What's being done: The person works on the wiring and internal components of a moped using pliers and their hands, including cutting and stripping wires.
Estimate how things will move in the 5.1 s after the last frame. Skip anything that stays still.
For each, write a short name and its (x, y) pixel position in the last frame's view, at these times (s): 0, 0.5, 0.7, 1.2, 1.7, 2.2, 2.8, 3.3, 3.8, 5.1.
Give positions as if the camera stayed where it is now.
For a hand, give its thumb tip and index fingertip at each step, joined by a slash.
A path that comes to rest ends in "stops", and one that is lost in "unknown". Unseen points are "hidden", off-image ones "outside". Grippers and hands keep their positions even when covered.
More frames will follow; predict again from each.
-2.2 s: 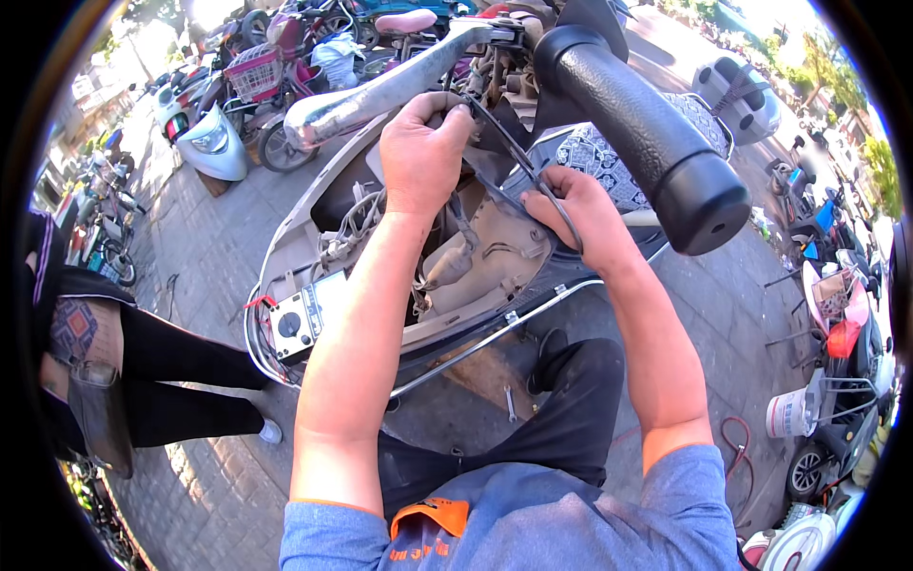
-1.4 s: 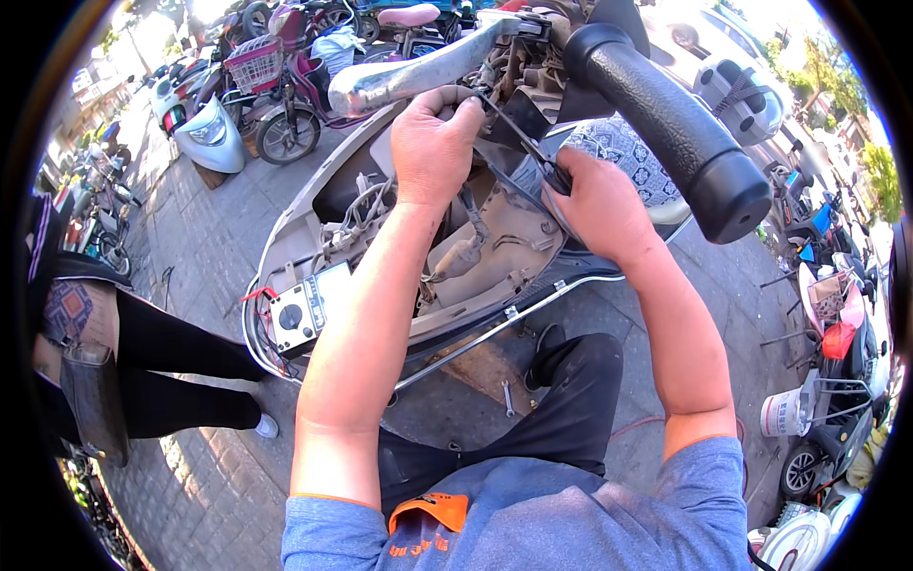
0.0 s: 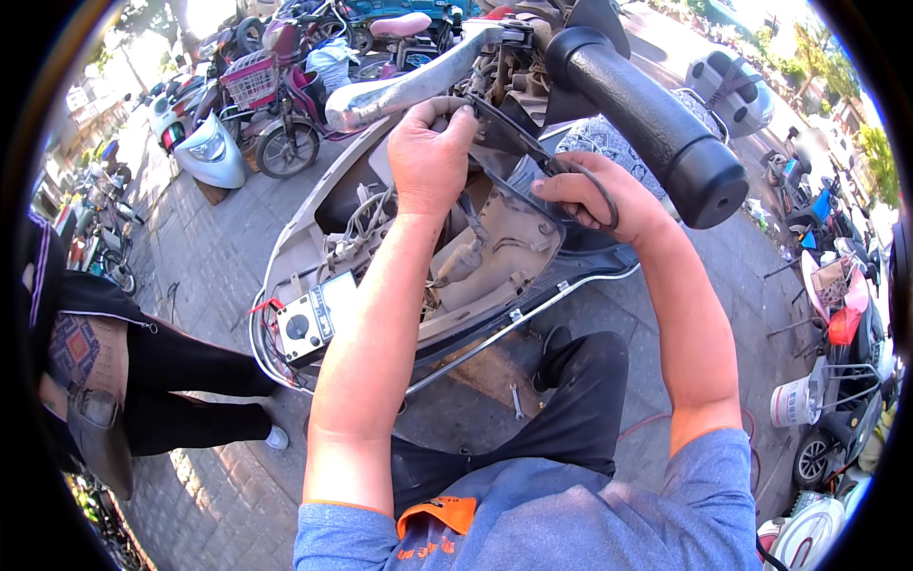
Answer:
large metal scissors: (545, 158) (537, 156) (535, 162) (545, 168) (524, 163) (519, 166) (516, 172) (505, 169) (489, 168) (535, 242)
moped wire bundle: (476, 114) (476, 116) (475, 114) (477, 116) (477, 114) (475, 113) (476, 114) (476, 113) (474, 114) (429, 147)
left hand: (469, 112)/(467, 109) (469, 112)/(465, 110) (468, 111)/(466, 110) (468, 112)/(466, 109) (472, 107)/(473, 102) (469, 101)/(471, 97) (468, 97)/(474, 96) (468, 97)/(475, 95) (467, 98)/(473, 95) (403, 143)/(414, 133)
right hand: (541, 186)/(551, 194) (547, 178)/(566, 159) (536, 193)/(556, 183) (535, 206)/(568, 195) (524, 196)/(566, 193) (515, 203)/(552, 191) (520, 216)/(556, 207) (500, 219)/(536, 217) (480, 219)/(513, 217) (508, 283)/(514, 281)

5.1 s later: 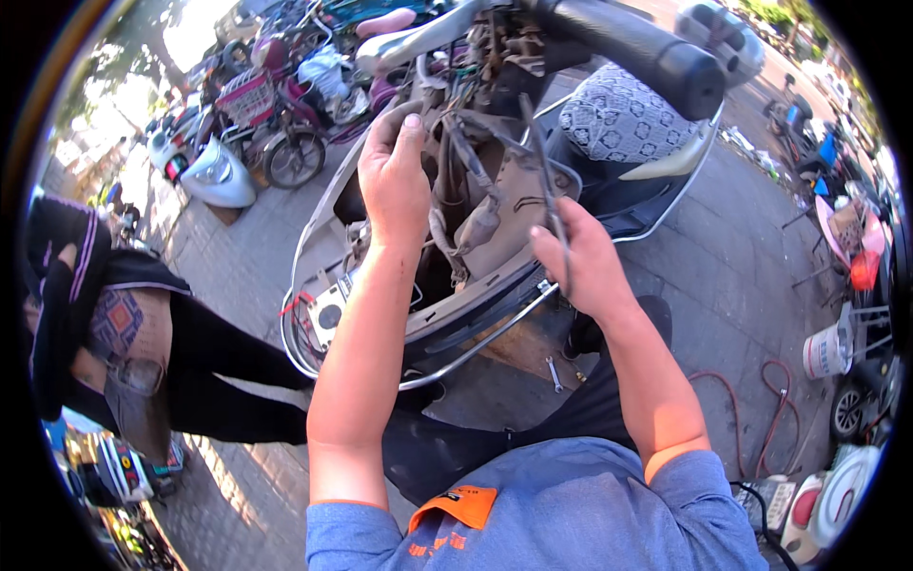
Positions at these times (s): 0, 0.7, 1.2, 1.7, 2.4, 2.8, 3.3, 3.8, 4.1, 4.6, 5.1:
large metal scissors: (549, 193) (597, 282) (575, 297) (590, 299) (557, 139) (532, 115) (533, 115) (536, 107) (522, 110) (519, 101) (521, 98)
moped wire bundle: (437, 120) (441, 143) (460, 100) (456, 96) (453, 87) (452, 96) (451, 96) (458, 93) (450, 90) (463, 82) (471, 80)
left hand: (412, 118)/(420, 109) (423, 155)/(433, 148) (453, 95)/(446, 91) (448, 95)/(440, 93) (446, 69)/(440, 78) (441, 80)/(443, 84) (440, 83)/(444, 84) (451, 85)/(449, 84) (440, 76)/(442, 72) (457, 73)/(459, 70) (467, 72)/(466, 71)
right hand: (529, 234)/(535, 234) (586, 328)/(591, 320) (571, 336)/(575, 326) (585, 341)/(588, 332) (585, 178)/(589, 154) (558, 152)/(564, 132) (555, 145)/(565, 141) (546, 135)/(560, 141) (545, 142)/(547, 120) (526, 127)/(547, 116) (527, 118)/(544, 105)

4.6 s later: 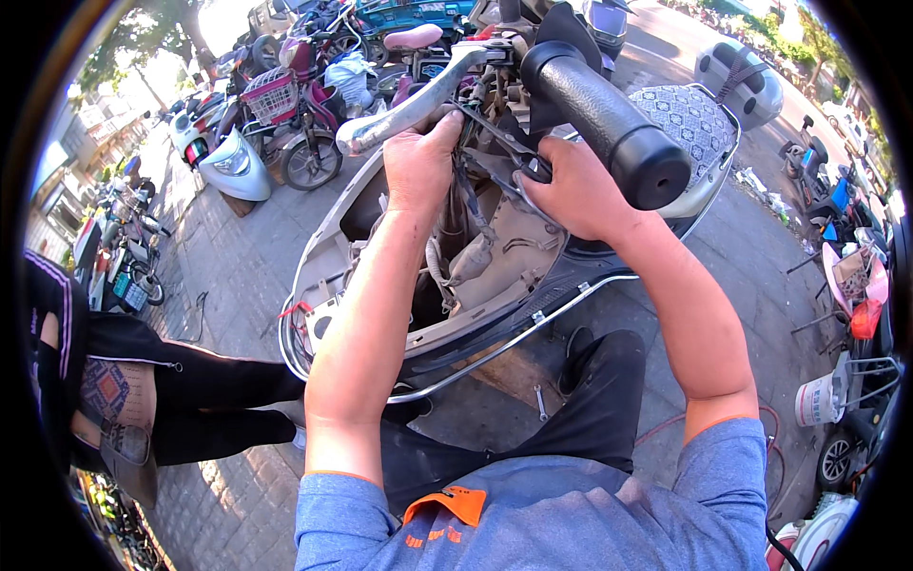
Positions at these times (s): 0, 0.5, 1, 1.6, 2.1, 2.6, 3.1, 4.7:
large metal scissors: (518, 150) (523, 144) (528, 140) (520, 149) (518, 154) (526, 148) (536, 157) (536, 140)
moped wire bundle: (464, 124) (473, 122) (473, 122) (466, 123) (463, 126) (462, 130) (468, 123) (491, 119)
left hand: (458, 115)/(461, 111) (469, 114)/(470, 111) (469, 113)/(471, 107) (458, 110)/(466, 107) (440, 109)/(451, 105) (448, 111)/(461, 110) (460, 109)/(468, 108) (485, 110)/(484, 108)
right hand: (522, 179)/(545, 167) (526, 165)/(546, 152) (518, 163)/(550, 182) (532, 179)/(551, 152) (526, 168)/(536, 165) (514, 163)/(537, 188) (538, 186)/(564, 177) (542, 162)/(562, 156)

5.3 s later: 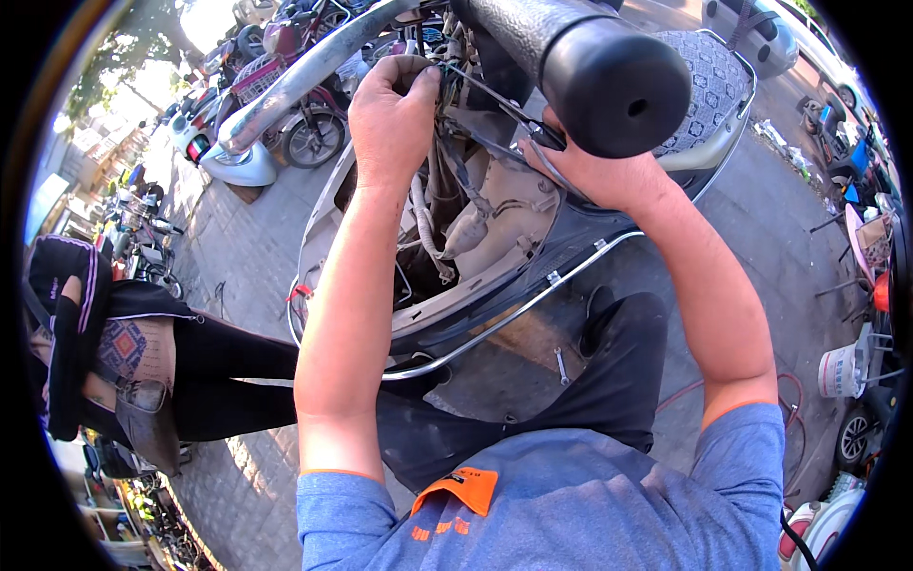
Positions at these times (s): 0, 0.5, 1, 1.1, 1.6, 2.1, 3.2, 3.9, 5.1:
large metal scissors: (524, 120) (505, 109) (493, 106) (495, 105) (505, 106) (509, 102) (506, 93) (519, 99) (556, 246)
moped wire bundle: (444, 84) (437, 87) (429, 89) (431, 87) (453, 86) (442, 86) (449, 76) (450, 86) (451, 123)
left hand: (433, 72)/(426, 65) (423, 69)/(425, 68) (417, 69)/(429, 69) (421, 66)/(433, 66) (426, 67)/(441, 63) (431, 64)/(445, 61) (436, 55)/(449, 52) (434, 64)/(448, 60) (437, 122)/(441, 112)
right hand: (528, 143)/(555, 132) (520, 135)/(543, 118) (516, 133)/(540, 111) (514, 135)/(539, 113) (509, 131)/(537, 129) (501, 130)/(535, 141) (520, 115)/(545, 110) (517, 127)/(542, 155) (543, 266)/(569, 263)

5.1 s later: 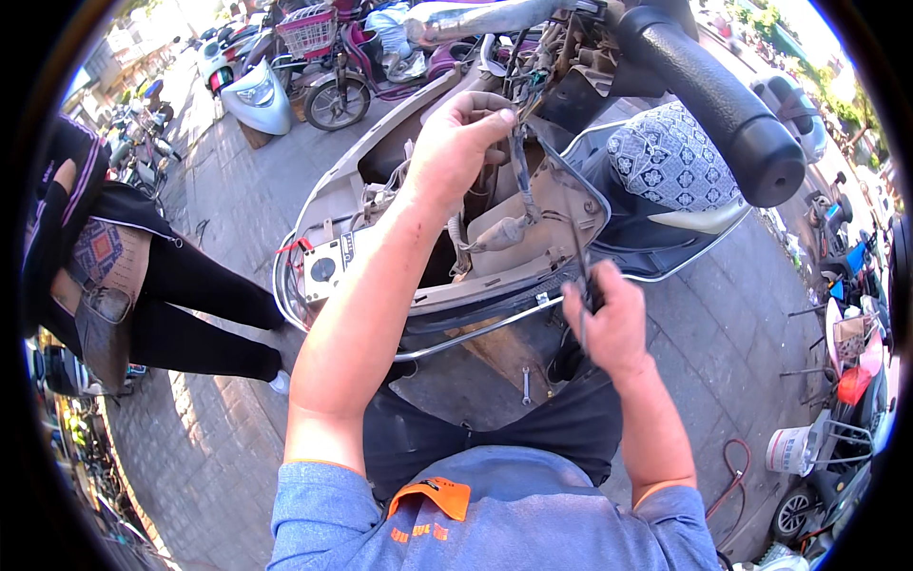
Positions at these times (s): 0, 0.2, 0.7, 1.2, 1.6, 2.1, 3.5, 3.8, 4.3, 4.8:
large metal scissors: (583, 271) (552, 309) (579, 291) (603, 240) (602, 180) (601, 183) (591, 163) (590, 171) (583, 177) (581, 171)
moped wire bundle: (518, 120) (506, 116) (507, 90) (529, 97) (541, 119) (542, 118) (530, 130) (530, 130) (531, 122) (531, 114)
left hand: (506, 115)/(510, 106) (500, 123)/(501, 99) (484, 85)/(486, 80) (529, 99)/(532, 98) (547, 128)/(525, 99) (545, 144)/(526, 114) (535, 130)/(551, 129) (537, 132)/(554, 134) (564, 157)/(554, 145) (568, 144)/(542, 152)
right hand: (566, 288)/(592, 292) (542, 321)/(563, 321) (571, 314)/(588, 305) (599, 269)/(621, 255) (607, 214)/(634, 192) (604, 217)/(633, 196) (595, 198)/(627, 166) (590, 206)/(625, 175) (580, 207)/(614, 193) (577, 200)/(607, 188)

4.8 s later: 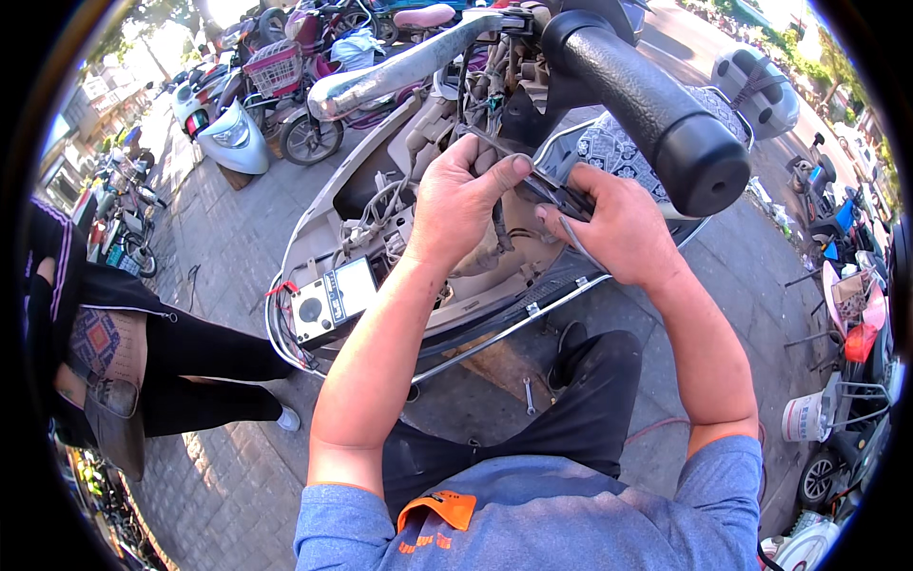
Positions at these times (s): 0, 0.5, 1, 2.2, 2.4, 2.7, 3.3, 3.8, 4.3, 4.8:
large metal scissors: (545, 186) (564, 194) (577, 235) (570, 218) (567, 220) (544, 290) (577, 221) (549, 181) stops
moped wire bundle: (488, 137) (490, 146) (490, 151) (488, 165) (478, 164) (476, 146) (480, 170) (484, 155) (489, 156) (474, 145)
left hand: (528, 161)/(505, 171) (497, 162)/(496, 177) (481, 162)/(496, 160) (474, 161)/(488, 153) (459, 162)/(470, 144) (491, 253)/(509, 229) (467, 188)/(464, 166) (490, 158)/(500, 157) (496, 165)/(505, 163) (530, 167)/(519, 157)
right hand: (544, 216)/(575, 198) (550, 216)/(586, 208) (567, 263)/(603, 255) (597, 263)/(607, 228) (596, 266)/(606, 231) (542, 324)/(535, 341) (575, 252)/(616, 226) (551, 223)/(598, 186) (549, 209)/(588, 178) (550, 209)/(585, 196)

